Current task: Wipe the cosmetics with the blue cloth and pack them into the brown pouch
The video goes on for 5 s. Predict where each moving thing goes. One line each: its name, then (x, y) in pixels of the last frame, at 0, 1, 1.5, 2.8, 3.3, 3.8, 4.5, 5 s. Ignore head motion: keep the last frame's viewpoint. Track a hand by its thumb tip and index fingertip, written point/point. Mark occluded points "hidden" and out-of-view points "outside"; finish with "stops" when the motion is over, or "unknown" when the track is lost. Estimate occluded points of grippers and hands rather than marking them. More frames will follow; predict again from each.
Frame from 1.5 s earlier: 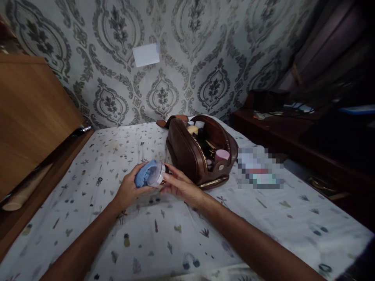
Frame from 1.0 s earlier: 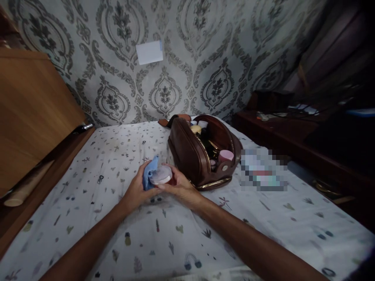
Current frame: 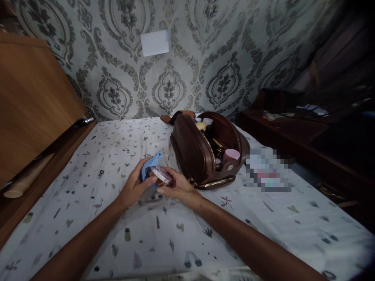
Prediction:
blue cloth: (150, 165) (154, 169) (158, 169) (142, 170) (142, 175) (150, 172) (144, 168) (131, 169)
round clear jar of pink powder: (161, 175) (156, 178) hidden (156, 173) (158, 177) (164, 177) (168, 171) (178, 168)
left hand: (156, 174)/(154, 158) (160, 183)/(157, 160) (156, 178)/(163, 168) (150, 166)/(148, 160) (152, 168)/(149, 163) (152, 178)/(154, 171) (149, 171)/(148, 171) (173, 145)/(179, 134)
right hand: (157, 189)/(155, 170) (169, 165)/(156, 172) (163, 175)/(158, 172) (164, 175)/(165, 173) (168, 179)/(167, 171) (168, 178)/(165, 168) (178, 166)/(170, 160) (186, 172)/(177, 153)

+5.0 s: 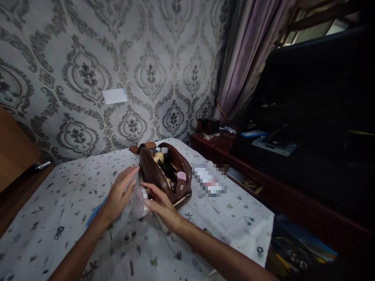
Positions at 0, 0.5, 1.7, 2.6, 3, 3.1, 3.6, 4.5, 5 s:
round clear jar of pink powder: (139, 201) (155, 215) (169, 162) stops
left hand: (135, 180)/(140, 168) (162, 172)/(165, 163) (162, 168)/(164, 167) (163, 168)/(167, 167) (157, 167)/(161, 157) (153, 166)/(155, 154) (153, 169)/(150, 154) (182, 172)/(185, 171) (183, 174)/(185, 171)
right hand: (143, 203)/(139, 186) (162, 222)/(150, 193) (170, 171)/(163, 156) (170, 168)/(166, 164) (185, 154)/(183, 150) (189, 152)/(183, 153) (188, 153)/(175, 156) (193, 159)/(180, 159) (194, 159)/(180, 160)

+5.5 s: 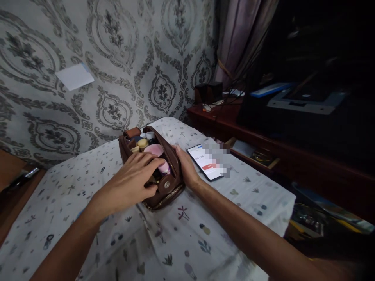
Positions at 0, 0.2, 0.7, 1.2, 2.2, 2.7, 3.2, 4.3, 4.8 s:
left hand: (154, 180)/(164, 169) (153, 182)/(164, 167) (155, 186)/(148, 189) (154, 176)/(155, 179) (136, 175)/(134, 178) (142, 180)/(140, 180) unknown

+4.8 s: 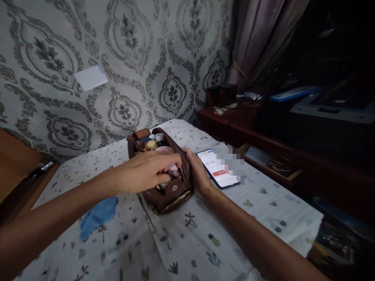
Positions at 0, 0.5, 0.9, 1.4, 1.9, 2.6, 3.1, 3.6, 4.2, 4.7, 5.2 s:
red lip gloss tube: hidden hidden (155, 156) (150, 168) hidden hidden hidden hidden hidden hidden hidden
left hand: (166, 175)/(172, 173) (172, 175)/(172, 177) (151, 146)/(144, 148) (149, 168)/(144, 167) (148, 171)/(153, 176) (121, 150)/(130, 142) unknown
right hand: (187, 148)/(173, 151) (187, 148)/(174, 151) (188, 148)/(173, 150) (188, 148)/(174, 150) (187, 148)/(174, 150) (188, 148)/(173, 148) (184, 151)/(171, 146) (175, 160)/(175, 143) (169, 164)/(173, 146) unknown

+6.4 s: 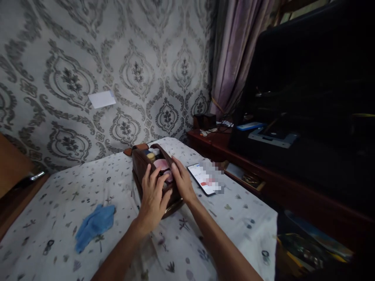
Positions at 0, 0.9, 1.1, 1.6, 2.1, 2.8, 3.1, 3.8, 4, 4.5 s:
right hand: (170, 164)/(168, 156) (161, 179)/(169, 162) (161, 179)/(169, 162) (161, 179)/(169, 162) (161, 180)/(171, 161) (178, 173)/(172, 161) (174, 173)/(168, 164) (167, 173)/(168, 161) (168, 173)/(168, 161) (165, 172)/(166, 163)

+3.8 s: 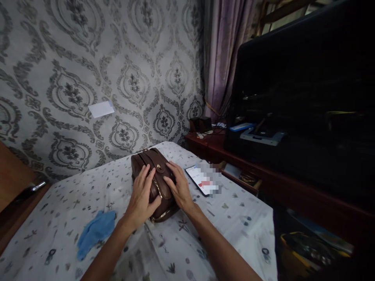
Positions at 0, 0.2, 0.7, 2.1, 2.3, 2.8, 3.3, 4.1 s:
brown leather pouch: (155, 183) (156, 183) (151, 183) (146, 184) (152, 185) (147, 182) (152, 184) (154, 185)
left hand: (157, 192)/(156, 168) (158, 194)/(156, 169) (160, 192)/(156, 170) (137, 143)/(138, 143) (138, 156)/(139, 157) unknown
right hand: (165, 176)/(165, 164) (166, 176)/(166, 164) (162, 174)/(164, 167) (146, 172)/(152, 158) stops

